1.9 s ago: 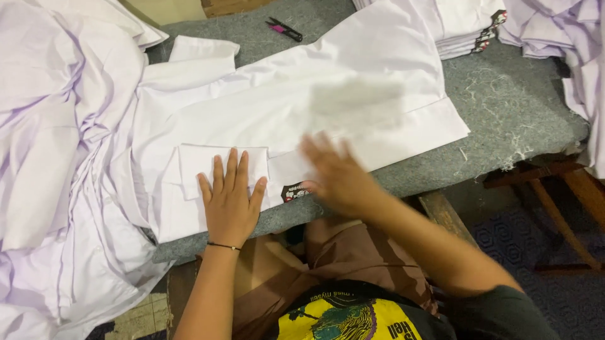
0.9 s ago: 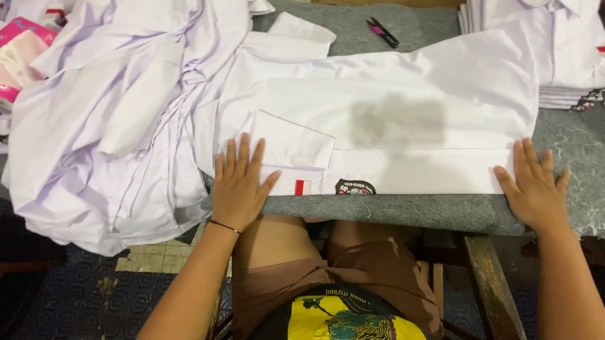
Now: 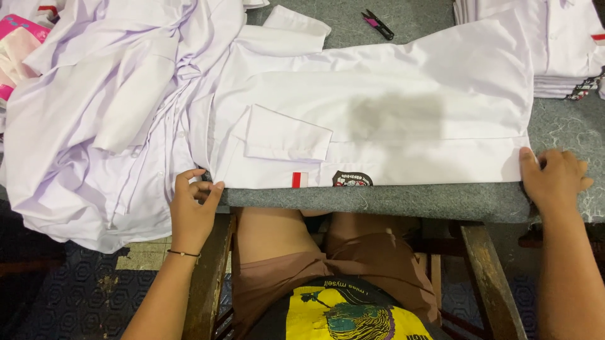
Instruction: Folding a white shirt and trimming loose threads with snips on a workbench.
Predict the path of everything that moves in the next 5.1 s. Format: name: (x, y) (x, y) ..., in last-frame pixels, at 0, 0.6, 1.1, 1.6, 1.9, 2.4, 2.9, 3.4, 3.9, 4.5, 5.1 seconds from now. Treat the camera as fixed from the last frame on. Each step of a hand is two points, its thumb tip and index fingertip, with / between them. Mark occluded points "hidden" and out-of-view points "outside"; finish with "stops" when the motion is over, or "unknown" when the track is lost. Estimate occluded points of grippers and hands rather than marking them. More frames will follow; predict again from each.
white short-sleeved shirt with badge: (367, 121) (368, 118) (363, 136) (368, 134) (368, 134) (368, 138) (365, 138) (367, 160) stops
left hand: (220, 184)/(204, 174) (212, 184)/(211, 203) (203, 195)/(198, 214) (209, 193)/(192, 203) (235, 75)/(232, 65) (251, 60)/(226, 49) (230, 56)/(221, 53) (218, 143)/(223, 140) (221, 95)/(211, 106) (224, 104)/(219, 106) (216, 92)/(212, 92)
right hand: (526, 150)/(538, 163) (531, 153)/(543, 183) (526, 188)/(533, 200) (533, 165)/(544, 176) (514, 66)/(516, 50) (488, 52)/(488, 51) (525, 71)/(526, 69) (513, 161)/(500, 155) (510, 107)/(520, 135) (521, 102)/(533, 119) (523, 103)/(538, 98)

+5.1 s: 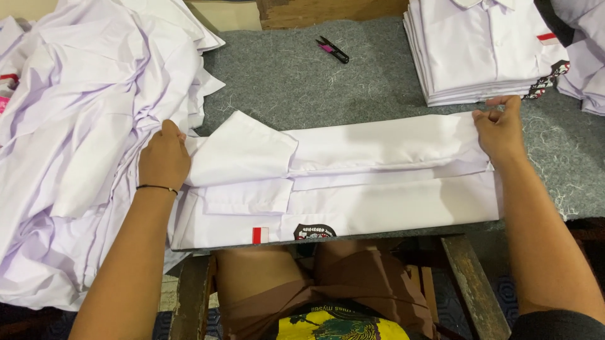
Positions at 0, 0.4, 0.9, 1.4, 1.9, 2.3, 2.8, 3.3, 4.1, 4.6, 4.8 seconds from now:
left hand: (177, 138)/(174, 138) (195, 144)/(176, 137) (196, 140)/(186, 144) (195, 135)/(183, 145) (223, 132)/(231, 120) (295, 153)/(295, 134) stops
right hand: (478, 111)/(490, 105) (479, 118)/(499, 98) (478, 112)/(484, 104) (469, 121)/(467, 111) (399, 134)/(396, 125) (297, 176)/(303, 145) (469, 136)/(495, 124) (301, 171)/(303, 142) (346, 168)/(351, 134) (472, 154)/(501, 138) (446, 155)/(467, 126)

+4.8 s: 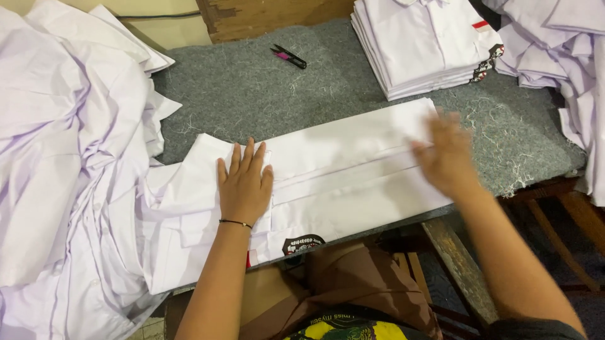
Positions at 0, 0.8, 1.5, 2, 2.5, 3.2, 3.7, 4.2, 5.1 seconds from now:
left hand: (269, 168)/(263, 146) (269, 169)/(263, 147) (270, 169)/(262, 146) (270, 168)/(263, 147) (203, 170)/(183, 144) (191, 247)/(210, 253) (237, 189)/(227, 165) (190, 182)/(172, 162) (152, 214)/(143, 180)
right hand: (414, 145)/(428, 115) (386, 165)/(388, 133) (324, 161)/(325, 132) (404, 128)/(418, 105) (415, 122)/(425, 111) (422, 123)/(422, 114) (233, 192)/(223, 169) (368, 139)/(365, 117) (302, 166)/(294, 150)

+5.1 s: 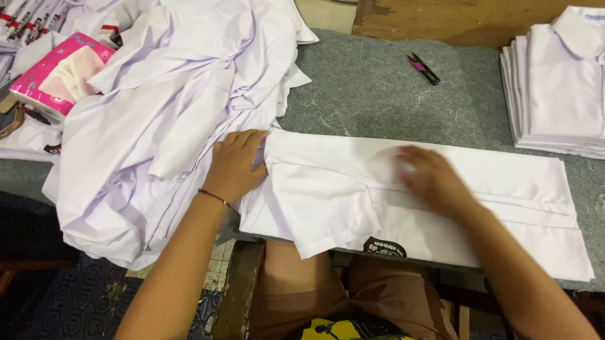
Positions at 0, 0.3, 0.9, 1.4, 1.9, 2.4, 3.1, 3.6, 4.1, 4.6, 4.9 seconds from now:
white short-sleeved shirt with badge: (405, 196) (405, 196) (404, 197) (440, 206) stops
left hand: (262, 165)/(266, 133) (260, 158)/(263, 130) (252, 206)/(216, 172) (275, 217)/(275, 189) (301, 156)/(308, 129) (293, 134)/(301, 131) (355, 163)/(360, 144) (335, 161)/(302, 128) (355, 216)/(346, 183) (352, 213)/(345, 182) (349, 216)/(342, 188)
right hand: (405, 176)/(401, 158) (545, 170)/(552, 159) (572, 190)/(577, 208) outside (484, 207)/(486, 187) (460, 201)/(467, 183) (460, 200)/(467, 181) (459, 201)/(466, 182) (369, 193)/(349, 176) (354, 179)/(331, 168) (357, 143)/(342, 124)

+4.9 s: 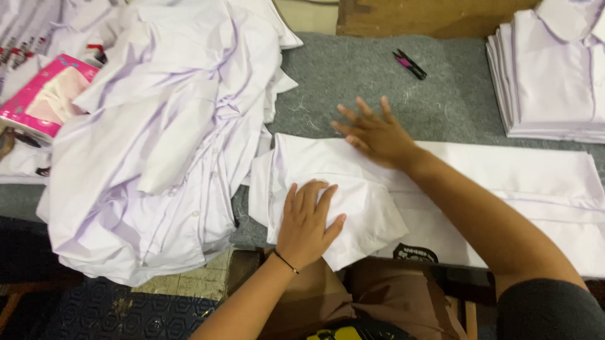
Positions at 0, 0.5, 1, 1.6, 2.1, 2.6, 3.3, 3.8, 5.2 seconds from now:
left hand: (343, 216)/(335, 188) (341, 214)/(334, 188) (340, 213)/(333, 186) (339, 214)/(332, 187) (324, 229)/(308, 181) (339, 187)/(328, 155) (355, 175)/(341, 150) (357, 175)/(342, 153) (305, 236)/(331, 215)
right hand: (347, 142)/(332, 124) (315, 127)/(303, 112) (293, 155)/(275, 152) (297, 159)/(276, 151) (367, 160)/(361, 131) (496, 196)/(502, 167) (371, 188)/(377, 157) (575, 186)/(593, 169) (404, 225)/(389, 210)

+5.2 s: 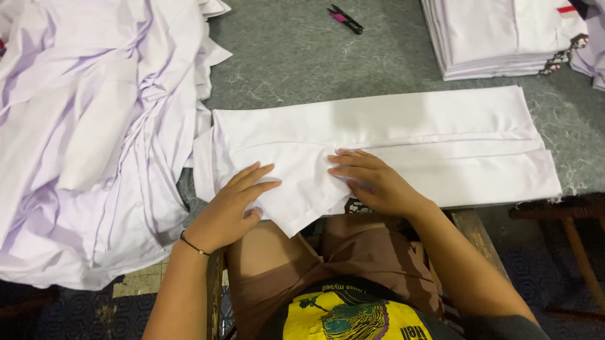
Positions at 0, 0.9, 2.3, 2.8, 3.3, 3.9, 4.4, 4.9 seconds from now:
left hand: (255, 211)/(277, 187) (253, 162)/(250, 171) (272, 149)/(254, 130) (311, 150)/(305, 125) (312, 149)/(301, 124) (310, 150)/(299, 124) (311, 150)/(301, 122) (309, 151)/(303, 121)
right hand: (348, 184)/(331, 171) (338, 148)/(339, 153) (318, 176)/(317, 144) (319, 175)/(318, 143) (334, 161)/(344, 126) (392, 154)/(394, 124) (507, 138)/(518, 117) (565, 151)/(560, 152)

